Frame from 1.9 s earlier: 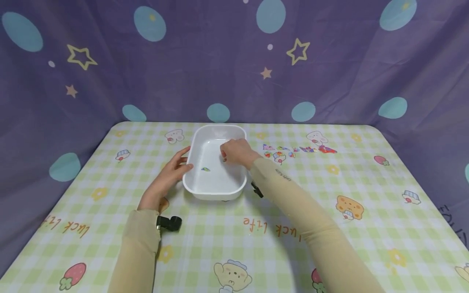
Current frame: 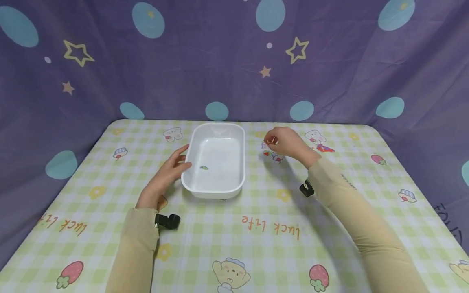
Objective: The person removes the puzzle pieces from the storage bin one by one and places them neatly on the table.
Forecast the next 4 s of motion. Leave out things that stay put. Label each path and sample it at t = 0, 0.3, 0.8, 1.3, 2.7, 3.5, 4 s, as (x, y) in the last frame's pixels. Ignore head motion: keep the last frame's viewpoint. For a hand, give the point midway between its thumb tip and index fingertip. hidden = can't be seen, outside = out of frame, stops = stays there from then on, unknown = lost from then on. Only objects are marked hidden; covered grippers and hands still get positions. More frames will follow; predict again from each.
small orange-red puzzle piece: (267, 145) (278, 148) (292, 151) (299, 153) hidden (303, 155) (303, 155)
right hand: (262, 144) (272, 147) (287, 149) (294, 151) (272, 145) (236, 147) (215, 156)

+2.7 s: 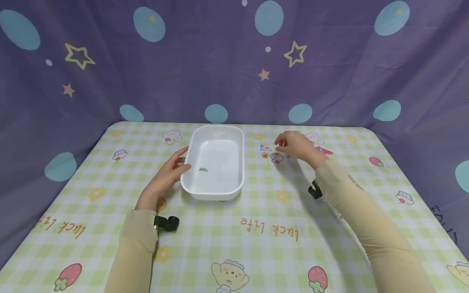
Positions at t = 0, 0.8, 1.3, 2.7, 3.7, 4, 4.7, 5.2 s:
small green puzzle piece: (203, 169) (203, 169) (203, 169) (204, 171) (209, 171) (218, 164) (245, 149) (268, 150)
right hand: (271, 147) (235, 149) (215, 158) (200, 175) (205, 171) (213, 164) (240, 149) (264, 151)

